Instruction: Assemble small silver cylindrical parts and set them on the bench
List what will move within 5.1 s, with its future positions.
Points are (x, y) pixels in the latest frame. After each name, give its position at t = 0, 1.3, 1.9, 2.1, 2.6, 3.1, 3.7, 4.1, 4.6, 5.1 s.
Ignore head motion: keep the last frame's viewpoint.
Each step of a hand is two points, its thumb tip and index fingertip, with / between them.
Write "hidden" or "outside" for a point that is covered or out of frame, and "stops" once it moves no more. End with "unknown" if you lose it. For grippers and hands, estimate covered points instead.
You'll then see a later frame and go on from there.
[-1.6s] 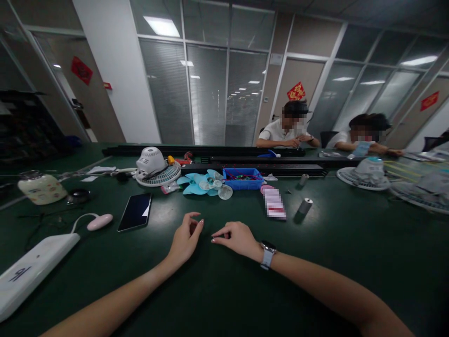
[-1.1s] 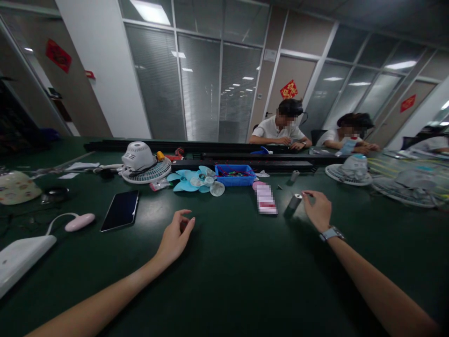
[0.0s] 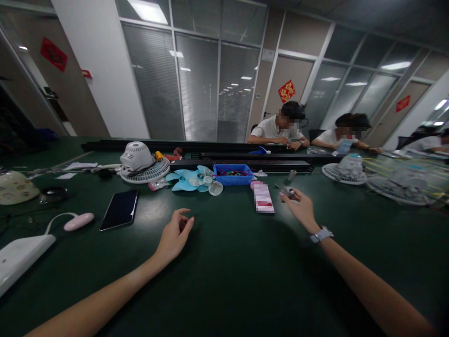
silver metal cylinder: (288, 194) (217, 230) (276, 195) (301, 200) stops
tiny dark metal insert: hidden (205, 230) (200, 233) (200, 233) (200, 233) (197, 238) (299, 196) (299, 195) (299, 195) hidden
left hand: (192, 217)/(189, 210) (202, 233)/(204, 230) (197, 225)/(199, 219) (194, 224)/(197, 220) (190, 220)/(189, 215) stops
right hand: (278, 195)/(281, 189) (213, 242)/(211, 225) (270, 202)/(272, 194) (294, 200)/(298, 196) (263, 205)/(268, 192) (197, 242)/(198, 236) (301, 195)/(300, 195) (301, 193)/(300, 195) (302, 194)/(301, 194) (292, 199)/(297, 197)

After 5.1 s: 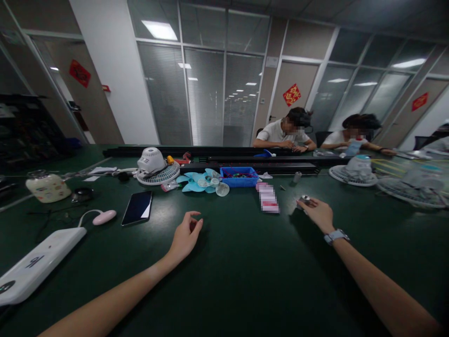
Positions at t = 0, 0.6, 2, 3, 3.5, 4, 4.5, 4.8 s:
silver metal cylinder: (303, 202) (224, 226) (251, 211) (305, 206) stops
tiny dark metal insert: hidden hidden (211, 225) (209, 233) (206, 231) (304, 192) (308, 198) hidden
left hand: (202, 220)/(200, 215) (217, 227)/(222, 220) (207, 229)/(210, 223) (201, 223)/(200, 219) stops
right hand: (296, 200)/(302, 199) (219, 234)/(216, 224) (249, 215)/(248, 205) (220, 234)/(215, 220) (208, 235)/(205, 230) (304, 192)/(303, 191) (310, 198)/(309, 197) (310, 199)/(310, 200)

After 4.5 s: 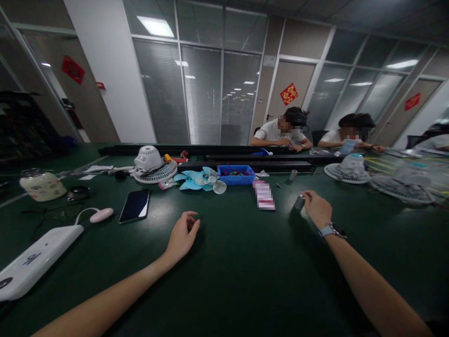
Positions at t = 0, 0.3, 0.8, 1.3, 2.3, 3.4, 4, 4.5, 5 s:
silver metal cylinder: (299, 203) (299, 203) (299, 198) (221, 226) (253, 205) (299, 200) stops
tiny dark metal insert: (302, 195) hidden hidden hidden hidden (206, 232) (303, 189) (302, 194) hidden
left hand: (199, 220)/(197, 215) (199, 221)/(197, 215) (199, 221)/(197, 214) (213, 231)/(218, 220) (209, 231)/(210, 227) (193, 216)/(195, 216) (196, 217)/(196, 216) stops
right hand: (304, 194)/(303, 194) (304, 195)/(304, 196) (291, 196)/(299, 193) (218, 235)/(217, 211) (251, 209)/(252, 197) (206, 235)/(206, 229) (303, 190)/(303, 190) (303, 193)/(304, 194) (297, 196)/(303, 197)

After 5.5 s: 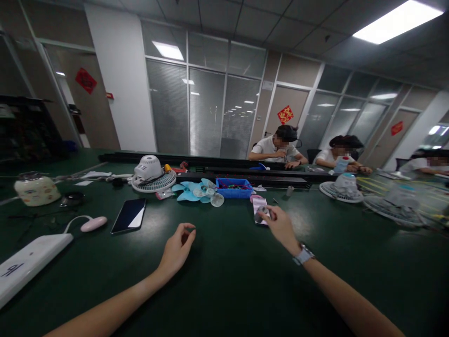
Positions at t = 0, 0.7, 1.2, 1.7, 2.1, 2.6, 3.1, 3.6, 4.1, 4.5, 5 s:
silver metal cylinder: (262, 214) (216, 241) (213, 241) (233, 236) (256, 230) (292, 216) stops
tiny dark metal insert: hidden hidden (202, 233) (206, 241) (204, 244) (204, 244) (204, 244) (201, 243) (284, 203) (295, 211) (293, 210)
left hand: (195, 231)/(195, 229) (209, 242)/(216, 233) (200, 234)/(203, 232) (202, 243)/(204, 238) (196, 232)/(194, 247) (192, 234)/(189, 251) (192, 230)/(189, 247) (192, 229)/(193, 241) stops
right hand: (261, 213)/(263, 210) (209, 252)/(212, 238) (209, 251)/(212, 241) (230, 239)/(233, 233) (258, 219)/(253, 224) (289, 212)/(294, 213) (263, 213)/(271, 205) (201, 248)/(200, 241) (285, 203)/(284, 204) (297, 210)/(296, 210) (292, 211)/(294, 210)

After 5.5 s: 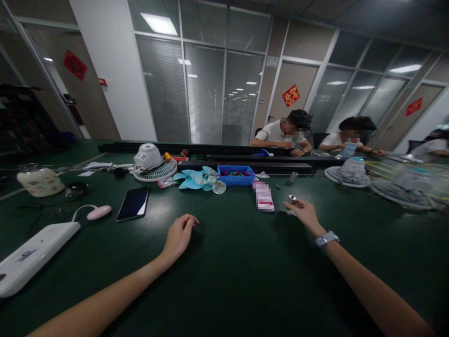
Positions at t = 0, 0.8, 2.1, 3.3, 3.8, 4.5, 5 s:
silver metal cylinder: (291, 201) (217, 229) (293, 198) (292, 203) (292, 203) (292, 203) (292, 198)
tiny dark metal insert: hidden hidden (207, 231) (239, 208) (296, 196) (295, 196) hidden
left hand: (192, 217)/(197, 224) (212, 226)/(218, 220) (195, 221)/(203, 223) (191, 224)/(188, 236) stops
right hand: (282, 204)/(284, 200) (213, 240)/(211, 228) (286, 198)/(289, 195) (241, 209)/(241, 207) (299, 195)/(299, 196) (297, 196)/(296, 196) (284, 200)/(288, 197)

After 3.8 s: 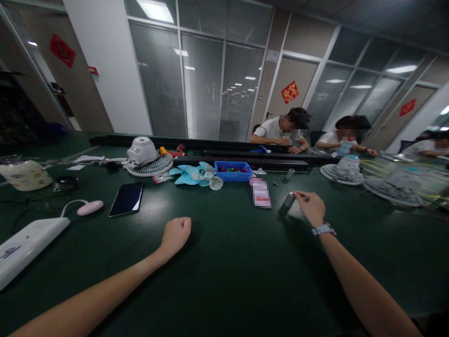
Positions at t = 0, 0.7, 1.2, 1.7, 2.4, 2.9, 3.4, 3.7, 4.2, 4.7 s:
silver metal cylinder: (288, 200) (288, 200) (289, 195) (214, 222) (215, 221) (214, 222) (253, 215) (256, 215) (284, 193) (288, 199)
tiny dark metal insert: (293, 193) (292, 192) hidden hidden (212, 211) (204, 225) stops
left hand: (188, 221)/(185, 233) (190, 221)/(186, 232) (191, 220)/(187, 231) (208, 227)/(214, 215) (208, 213)/(210, 212) (202, 224)/(202, 223) (197, 217)/(199, 216) stops
right hand: (296, 192)/(296, 193) (294, 192)/(293, 192) (281, 196)/(285, 193) (210, 230)/(210, 218) (210, 233)/(210, 218) (210, 233)/(210, 218) (253, 205)/(246, 207) (257, 205)/(251, 206) (278, 194)/(280, 189) (285, 197)/(288, 194)

